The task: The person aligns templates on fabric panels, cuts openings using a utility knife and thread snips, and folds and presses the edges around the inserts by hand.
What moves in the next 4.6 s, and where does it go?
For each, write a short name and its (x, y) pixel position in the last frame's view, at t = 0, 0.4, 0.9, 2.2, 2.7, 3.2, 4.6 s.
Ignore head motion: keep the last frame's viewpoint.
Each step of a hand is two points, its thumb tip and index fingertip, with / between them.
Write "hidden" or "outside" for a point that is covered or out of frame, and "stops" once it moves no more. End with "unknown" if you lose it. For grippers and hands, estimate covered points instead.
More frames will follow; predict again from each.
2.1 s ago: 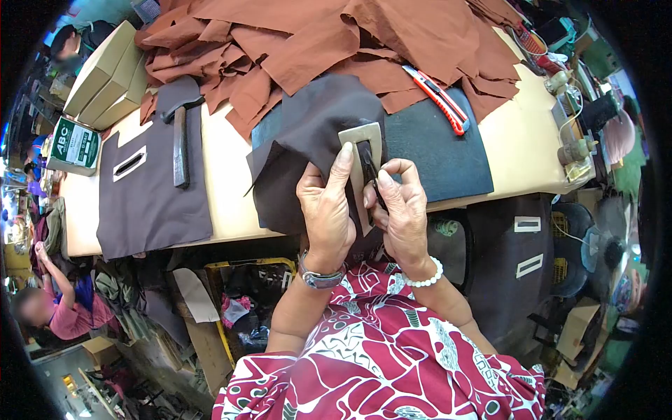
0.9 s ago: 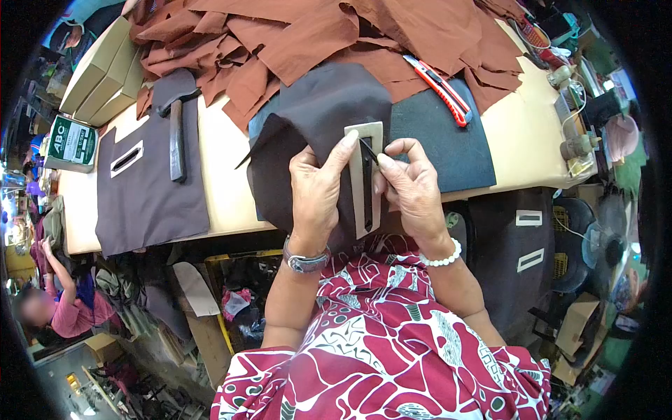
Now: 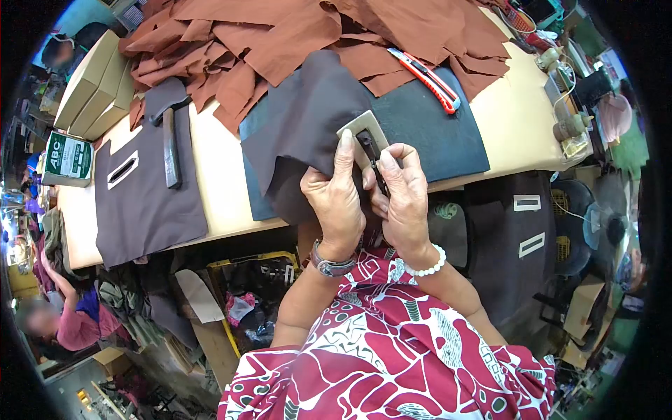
dark brown fabric panel with slot template: (315, 131) (316, 130) (315, 125) (319, 131) (329, 169) (356, 168) (364, 174)
black thread snips: (376, 168) (376, 162) (420, 150) (377, 142) (423, 107) (444, 129) (444, 129)
left hand: (350, 141)/(352, 132) (349, 140)/(346, 129) (336, 127)/(331, 116) (344, 139)/(347, 137) (308, 122)/(308, 111) (314, 105)/(319, 92) (357, 157)/(361, 150)
right hand: (385, 153)/(385, 152) (383, 152)/(384, 152) (395, 151)/(399, 138) (375, 139)/(367, 125) (408, 106)/(420, 96) (361, 144)/(362, 103) (404, 160)/(398, 138)

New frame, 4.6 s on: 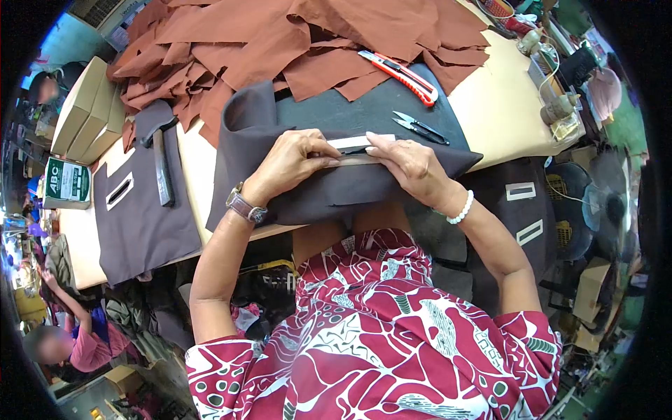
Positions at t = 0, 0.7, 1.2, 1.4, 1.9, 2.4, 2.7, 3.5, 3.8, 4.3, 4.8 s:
dark brown fabric panel with slot template: (341, 178) (336, 180) (324, 184) (316, 184) (307, 186) (303, 189) (305, 187) (290, 46) (329, 103) (337, 105) (338, 101)
left hand: (334, 163)/(337, 155) (331, 165)/(333, 158) (315, 167)/(308, 156) (302, 169)/(293, 158) (291, 174)/(279, 158) (288, 176)/(276, 160) (295, 181)/(286, 178) (273, 115)/(283, 88) (334, 159)/(329, 144) (339, 148)/(331, 146) (340, 158)/(342, 151)
right hand: (381, 161)/(371, 139) (356, 150)/(355, 116) (326, 156)/(327, 114) (339, 154)/(342, 112) (316, 155)/(315, 115) (316, 178)/(308, 123) (258, 157)/(265, 132) (440, 11)/(444, 0) (479, 111)/(505, 92) (376, 142)/(372, 129) (379, 149)/(369, 136)

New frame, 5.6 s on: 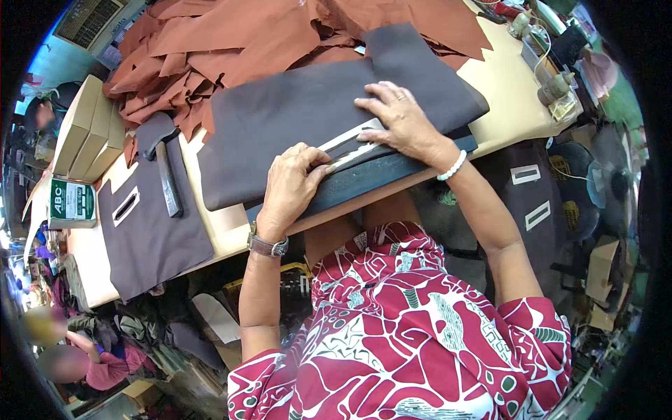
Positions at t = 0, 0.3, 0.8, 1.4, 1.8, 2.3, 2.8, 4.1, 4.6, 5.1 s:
dark brown fabric panel with slot template: (331, 107) (323, 108) (308, 117) (287, 119) (282, 124) (122, 119) (66, 117) (147, 230) (148, 231) (141, 231)
left hand: (327, 168)/(323, 161) (316, 175)/(310, 169) (293, 188)/(284, 183) (268, 158)/(257, 143) (230, 95)/(234, 85) (60, 168)/(59, 166) unknown
right hand: (362, 139)/(361, 103) (352, 145)/(351, 106) (332, 154)/(329, 117) (298, 139)/(293, 99) (254, 81)/(247, 68) (189, 30)/(190, 29) unknown

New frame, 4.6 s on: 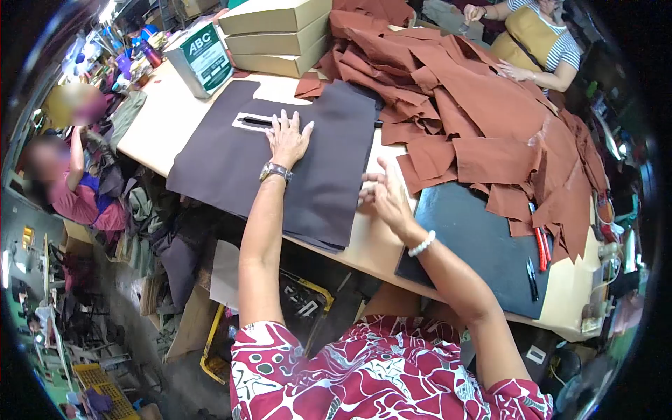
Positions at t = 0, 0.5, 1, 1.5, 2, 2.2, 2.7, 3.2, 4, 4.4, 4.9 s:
dark brown fabric panel with slot template: (513, 393) (513, 393) (513, 393) (513, 393) (513, 393) (513, 393) (504, 398) (511, 404) (482, 306) (467, 252) (453, 248)
hammer: hidden hidden (379, 112) (340, 146) stops
left hand: (311, 126)/(294, 111) (321, 130)/(299, 108) (324, 134)/(304, 112) (318, 131)/(303, 114) (338, 129)/(324, 102) (425, 195)/(421, 156) (488, 277)/(496, 243) (492, 294)/(506, 258) (460, 220)/(473, 211) (488, 154)/(494, 119) (495, 306)/(502, 275)
right hand: (375, 185)/(378, 158) (340, 141)/(364, 116) (371, 119)/(384, 97) (319, 185)/(335, 156) (501, 327)/(505, 321) (523, 362)/(525, 360) (508, 371)/(518, 367) (519, 389)/(516, 385) (490, 341)/(496, 331) (511, 278)/(515, 271) (537, 282)/(543, 280)

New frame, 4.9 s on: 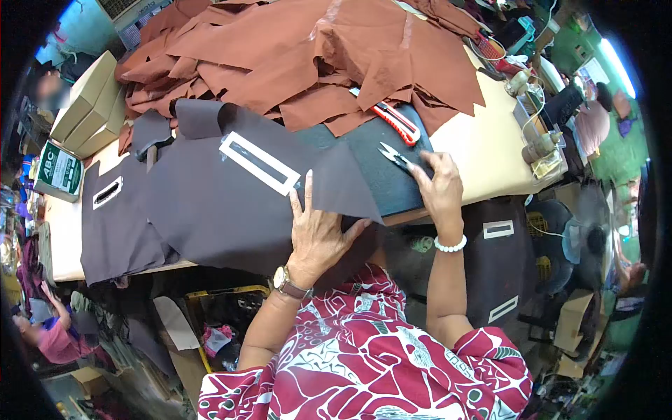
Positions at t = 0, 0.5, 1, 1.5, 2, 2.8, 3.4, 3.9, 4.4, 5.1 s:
dark brown fabric panel with slot template: (252, 199) (276, 198) (290, 196) (246, 189) stops
black thread snips: (402, 162) (412, 164) (365, 191) (405, 172) stops
red utility knife: (394, 121) (394, 121) (394, 121) (392, 112) (360, 142) (290, 166) (266, 151) (267, 157) (275, 163) (304, 178)
left hand: (365, 224)/(349, 186) (405, 224)/(386, 184) (421, 238)/(419, 195) (307, 194)/(265, 164) (308, 191)/(258, 162) unknown
right hand: (415, 165)/(425, 158) (425, 171)/(432, 166) (390, 198)/(391, 190) (407, 121)/(417, 112) (365, 166)/(369, 142) (310, 181)/(291, 152) (285, 155)/(275, 145) (286, 161)/(285, 152) (305, 167)/(290, 155) (339, 183)/(315, 167)

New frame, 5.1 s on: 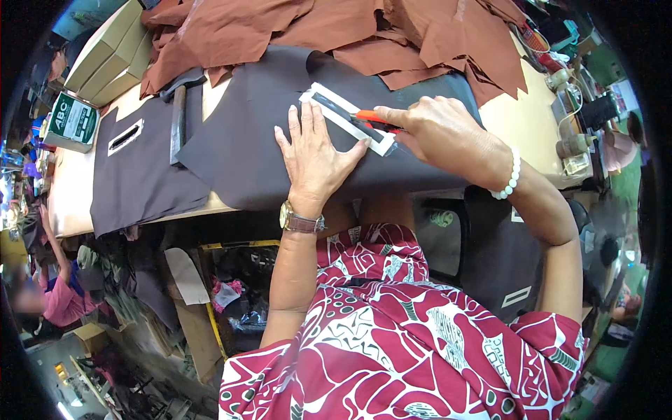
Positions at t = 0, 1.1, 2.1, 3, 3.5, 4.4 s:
dark brown fabric panel with slot template: (310, 131) (335, 141) (336, 138) (322, 132) (317, 133) (338, 136)
black thread snips: (462, 136) (462, 136) (448, 111) (338, 82) (346, 89) (353, 125)
red utility knife: (376, 119) (452, 92) stops
left hand: (365, 143)/(310, 100) (236, 136)/(229, 123) (292, 108)/(288, 98) (283, 62)/(276, 52) (303, 68)/(295, 55) (313, 87)/(308, 82)
right hand: (404, 133)/(380, 112) (466, 97)/(470, 104) (450, 106)/(445, 101) (351, 79)/(353, 77) (350, 76)/(354, 76) (360, 118)/(360, 122)

